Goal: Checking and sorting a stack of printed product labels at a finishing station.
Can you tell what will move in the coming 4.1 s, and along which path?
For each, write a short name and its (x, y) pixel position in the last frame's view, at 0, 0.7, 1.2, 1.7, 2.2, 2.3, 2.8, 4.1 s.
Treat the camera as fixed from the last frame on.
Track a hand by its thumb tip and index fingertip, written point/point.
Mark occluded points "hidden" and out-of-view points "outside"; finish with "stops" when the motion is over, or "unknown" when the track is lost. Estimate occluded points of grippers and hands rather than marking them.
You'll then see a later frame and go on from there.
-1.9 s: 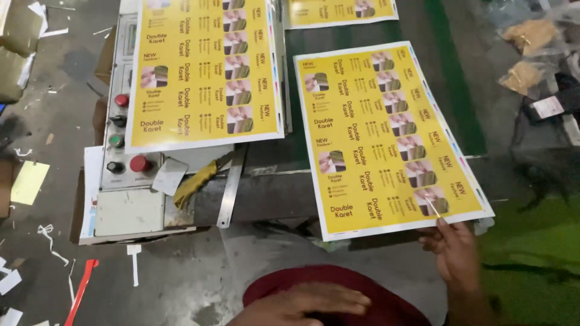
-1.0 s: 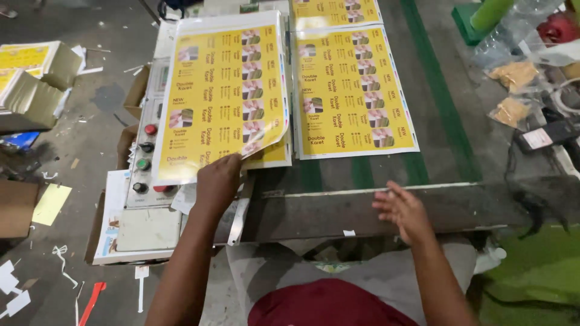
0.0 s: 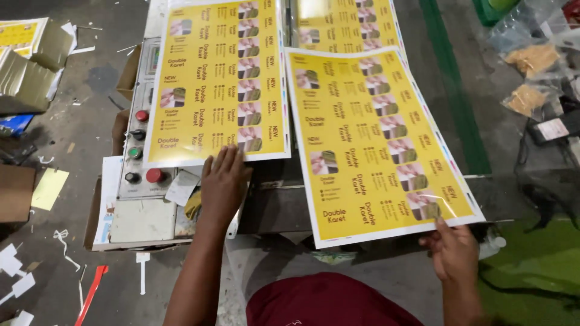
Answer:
yellow printed label sheet: (376, 145) (370, 129) (330, 46) stops
yellow printed label sheet: (222, 77) (220, 99) (227, 112) (297, 132) (377, 160) (383, 164) (374, 160) (336, 56)
yellow printed label sheet: hidden hidden (194, 76) (194, 76) (194, 76) (194, 76) (213, 93) (293, 122)
left hand: (249, 173)/(238, 151) (233, 159)/(230, 158) (258, 182)/(257, 175) (305, 204)/(299, 185) (252, 158)/(230, 133) (245, 156)/(231, 136) (230, 152)/(226, 155) (326, 210)/(317, 192)
right hand: (439, 221)/(437, 212) (413, 202)/(411, 197) (395, 200)/(391, 188) (379, 208)/(374, 200) (458, 239)/(453, 230) (459, 245)/(454, 238) (443, 245)/(438, 239) (369, 204)/(361, 190)

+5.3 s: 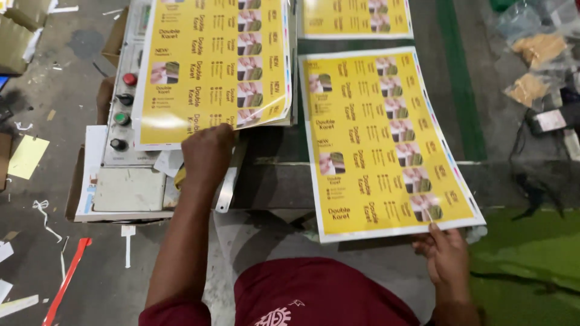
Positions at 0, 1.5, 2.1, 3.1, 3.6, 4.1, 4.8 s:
yellow printed label sheet: (385, 143) (373, 41) (373, 41) hidden hidden hidden hidden
yellow printed label sheet: (216, 63) (230, 86) (301, 132) (374, 109) (364, 53) (376, 18) (376, 18)
yellow printed label sheet: hidden (135, 100) (135, 100) (212, 60) (212, 47) (282, 108) (385, 147)
yellow printed label sheet: hidden hidden hidden hidden hidden (177, 41) (216, 56)
left hand: (230, 135)/(223, 141) (232, 155)/(232, 146) (315, 219)/(310, 190) (231, 130)/(230, 126) (226, 136)/(228, 132) (322, 217)/(321, 195) (232, 140)/(226, 126)
right hand: (434, 227)/(430, 220) (299, 226)/(287, 210) (360, 222)/(355, 212) (400, 188)/(397, 185) (391, 127)/(390, 121) (333, 204)/(325, 192) (432, 231)/(429, 223)

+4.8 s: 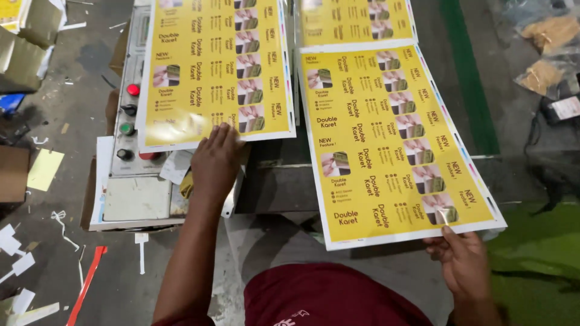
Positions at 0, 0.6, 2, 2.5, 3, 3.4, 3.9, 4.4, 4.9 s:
yellow printed label sheet: (391, 147) (371, 100) (344, 4) (344, 4) hidden hidden hidden hidden hidden
yellow printed label sheet: (217, 65) (219, 77) (343, 137) (386, 141) (371, 87) (367, 51) (370, 18) stops
yellow printed label sheet: hidden hidden (203, 72) (221, 57) (231, 52) (227, 47) (252, 90) (335, 135) (373, 140)
yellow printed label sheet: hidden hidden hidden hidden hidden hidden (153, 121) (153, 121) (188, 83)
left hand: (239, 145)/(232, 132) (239, 143)/(239, 132) (258, 160)/(251, 137) (240, 144)/(241, 127) (244, 139)/(248, 125) (243, 128)/(244, 113) (296, 169)/(298, 159) (276, 172)/(277, 154) (206, 122)/(205, 113)
right hand: (446, 230)/(443, 221) (410, 172)/(412, 165) (416, 210)/(414, 196) (456, 230)/(448, 222) (413, 187)/(412, 182) (403, 122)/(400, 121) (339, 184)/(337, 164) (410, 203)/(408, 191) (436, 228)/(435, 219)

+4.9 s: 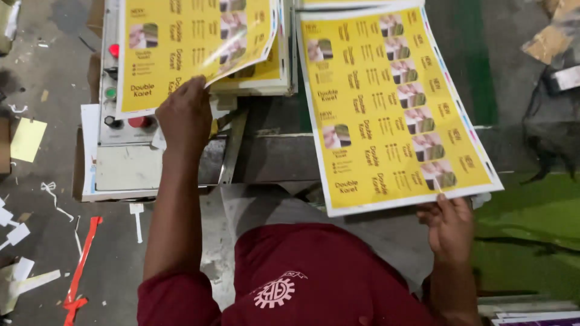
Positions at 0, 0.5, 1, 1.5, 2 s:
yellow printed label sheet: (391, 109) (377, 77) outside stops
yellow printed label sheet: (195, 45) (203, 38) (227, 38) (328, 89) (395, 131)
yellow printed label sheet: hidden hidden outside outside (209, 29)
left hand: (207, 92)/(206, 83) (225, 109)/(223, 96) (259, 135)/(260, 123) (284, 129)/(281, 117) (232, 125)/(227, 107)
right hand: (442, 198)/(441, 188) (415, 161)/(415, 153) (385, 164)/(385, 150) (393, 167)/(391, 159) (450, 211)/(447, 205)

